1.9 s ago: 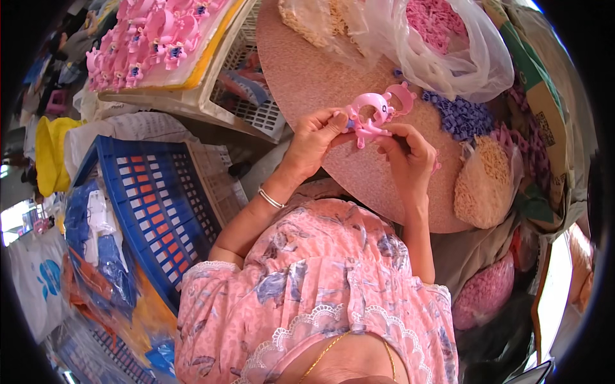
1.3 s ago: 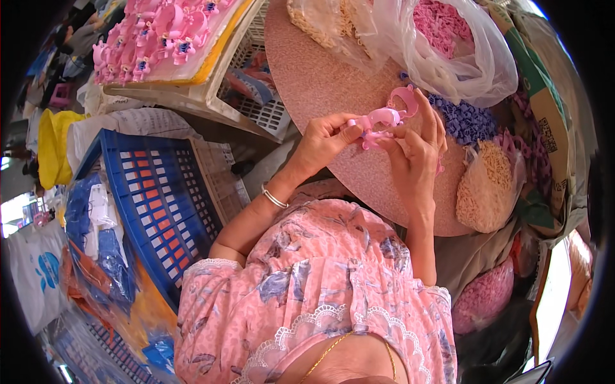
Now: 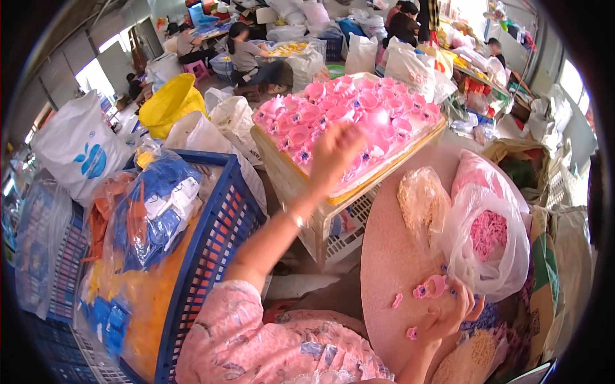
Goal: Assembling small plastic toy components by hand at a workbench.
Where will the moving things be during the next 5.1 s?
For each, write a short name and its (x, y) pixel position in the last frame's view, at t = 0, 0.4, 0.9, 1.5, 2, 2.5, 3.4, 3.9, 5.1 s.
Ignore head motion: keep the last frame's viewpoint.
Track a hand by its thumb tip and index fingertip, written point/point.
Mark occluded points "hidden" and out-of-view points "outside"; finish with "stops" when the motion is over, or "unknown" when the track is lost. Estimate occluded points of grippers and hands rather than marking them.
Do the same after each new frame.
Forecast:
pink bear-shaped toy frame: (431, 287) (431, 287) (431, 287) (431, 287) (439, 284) (411, 254) (415, 278) (415, 286) (414, 263)
small pink plastic lever: (397, 300) (397, 300) (397, 300) (397, 300) hidden hidden (403, 293) (403, 299) (400, 287)
small blue plastic piece: (421, 291) (421, 291) (421, 291) (421, 291) (410, 276) (399, 260) (402, 283) hidden (402, 270)
left hand: (367, 135)/(362, 138) (341, 95)/(335, 89) unknown
right hand: (437, 305)/(460, 286) (448, 332)/(451, 324) (430, 327)/(431, 321) (429, 321)/(431, 314) (403, 320)/(405, 311) (389, 311)/(389, 299) (404, 300)/(410, 294) (403, 299)/(420, 295) (479, 253)/(482, 251)

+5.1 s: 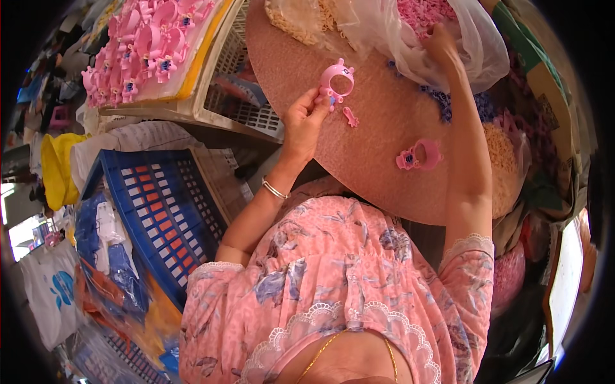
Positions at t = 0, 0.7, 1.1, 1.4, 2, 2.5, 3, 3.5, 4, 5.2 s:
pink bear-shaped toy frame: (335, 84) (328, 83) (327, 86) (340, 92) (364, 107) (362, 114) (317, 91) (312, 89) (340, 95) (360, 115)
small pink plastic clip: hidden (338, 63) (338, 63) (338, 63) (338, 63) (338, 63) (338, 63) (366, 105) (354, 122) (361, 132)
small blue plastic piece: (332, 100) (326, 100) (330, 104) (333, 108) hidden hidden (312, 106) (306, 103) (330, 111) hidden
left hand: (327, 97)/(330, 89) (321, 98)/(324, 89) (325, 102)/(320, 89) (329, 105)/(331, 93) (348, 120)/(350, 101) (347, 134)/(348, 113) (307, 100)/(313, 93) (296, 96)/(305, 93) (322, 101)/(329, 94) (345, 130)/(346, 105)
right hand: (420, 35)/(422, 33) (385, 90)/(381, 83) (350, 130)/(349, 116) (360, 120)/(357, 114) (370, 130)/(365, 122) (372, 124)/(376, 118) (359, 63)/(360, 49) (369, 104)/(365, 97) (351, 124)/(354, 115) (355, 132)/(377, 118)

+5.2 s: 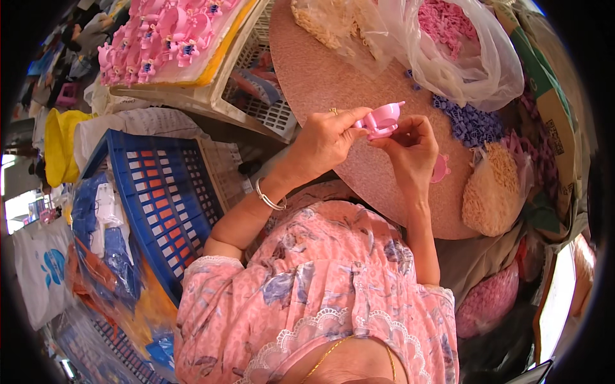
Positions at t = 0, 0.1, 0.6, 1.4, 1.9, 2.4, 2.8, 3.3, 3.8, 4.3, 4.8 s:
pink bear-shaped toy frame: (381, 119) (376, 118) (346, 82) outside outside outside (291, 14) (319, 115) (337, 93) (367, 118) (369, 127)
small pink plastic lever: hidden hidden hidden hidden hidden hidden hidden hidden (331, 91) (361, 118) hidden
small pink plastic clip: (380, 136) (376, 134) hidden hidden hidden hidden hidden hidden (402, 64) (397, 153) (430, 160)
small blue plastic piece: hidden hidden (337, 100) hidden hidden hidden hidden hidden (335, 109) (358, 135) (356, 135)
left hand: (364, 132)/(368, 108) (362, 131)/(365, 110) (325, 93)/(332, 78) outside outside outside (291, 40)/(289, 27) (309, 133)/(314, 117) (329, 108)/(335, 97) (352, 131)/(360, 119) (343, 134)/(355, 120)
right hand: (372, 136)/(395, 124) (372, 134)/(398, 122) (373, 136)/(397, 117) (370, 154)/(372, 149) (369, 160)/(370, 152) (369, 139)/(370, 133) outside outside (409, 66)/(396, 56) (397, 153)/(389, 135) (422, 155)/(424, 146)

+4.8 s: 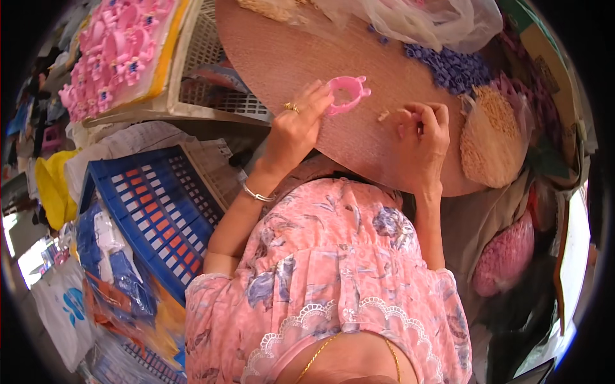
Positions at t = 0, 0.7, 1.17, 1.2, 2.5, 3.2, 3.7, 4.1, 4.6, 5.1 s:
pink bear-shaped toy frame: (343, 95) (351, 106) (349, 103) (349, 103) (357, 106) (356, 111) (365, 105) (340, 91) (358, 95) (361, 100)
small pink plastic clip: (417, 119) (411, 94) stops
small blue plastic piece: (330, 106) (327, 107) hidden hidden (346, 113) (345, 113) (344, 111) (343, 109) (342, 107) (350, 118)
tiny beige plastic pin: (382, 116) (387, 103) (365, 95) (364, 95) hidden hidden hidden hidden hidden hidden
left hand: (317, 109)/(325, 92) (323, 128)/(343, 115) (330, 126)/(341, 102) (330, 126)/(339, 101) (336, 134)/(341, 120) (335, 132)/(341, 119) (349, 128)/(350, 100) (333, 115)/(325, 92) (342, 122)/(332, 83) (342, 120)/(345, 108)
right hand: (408, 115)/(408, 105) (395, 110)/(393, 99) (376, 104)/(373, 93) (375, 103)/(371, 93) (359, 112)/(352, 104) (366, 109)/(359, 103) (409, 99)/(405, 90) (426, 104)/(422, 92) (361, 90)/(370, 72) (378, 100)/(369, 82)

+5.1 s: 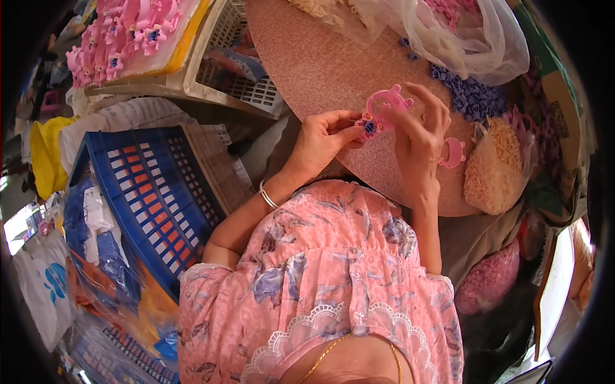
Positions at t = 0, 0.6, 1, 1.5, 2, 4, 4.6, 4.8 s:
pink bear-shaped toy frame: (382, 111) (383, 125) (380, 99) (382, 103) (376, 96) (382, 102) (363, 97) (370, 99)
small blue plastic piece: (369, 127) (374, 134) (368, 118) (372, 122) (369, 118) hidden (385, 121) (407, 87)
left hand: (359, 128)/(363, 115) (365, 132)/(369, 127) (361, 123)/(358, 112) (361, 126)/(359, 115) (364, 127)/(359, 114) (362, 125)/(357, 118) (349, 112)/(347, 112) (354, 117)/(351, 115)
right hand: (400, 115)/(396, 96) (393, 137)/(382, 122) (402, 113)/(402, 106) (383, 117)/(385, 120) (385, 118)/(387, 112) (381, 126)/(384, 121) (392, 131)/(393, 124) (378, 115)/(375, 106)

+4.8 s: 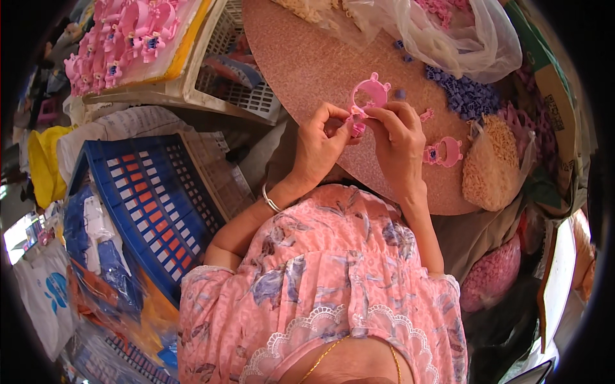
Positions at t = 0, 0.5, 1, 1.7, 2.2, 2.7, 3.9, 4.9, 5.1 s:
pink bear-shaped toy frame: (367, 102) (361, 104) (369, 104) (351, 87) (349, 82) (361, 86) (371, 99) (366, 96) (367, 96)
small pink plastic lever: hidden hidden hidden (350, 88) (348, 82) (359, 88) (370, 97) (363, 93) (364, 92)
small blue plastic piece: (400, 94) (400, 94) (400, 94) (400, 94) (402, 90) (372, 117) (367, 122) (364, 117) (366, 117)
tiny beige plastic pin: hidden (391, 100) (389, 107) (387, 115) stops
left hand: (352, 120)/(349, 119) (349, 119)/(345, 115) (347, 117)/(349, 112) (346, 113)/(345, 91) (347, 108)/(344, 87) (356, 115)/(352, 92) (359, 130)/(359, 98) stops
right hand: (375, 118)/(373, 109) (400, 111)/(396, 102) (378, 126)/(387, 103) (401, 122)/(404, 114) (397, 95)/(399, 83) (381, 123)/(382, 111) (380, 128)/(377, 114) (373, 128)/(374, 121) (375, 130)/(374, 120)

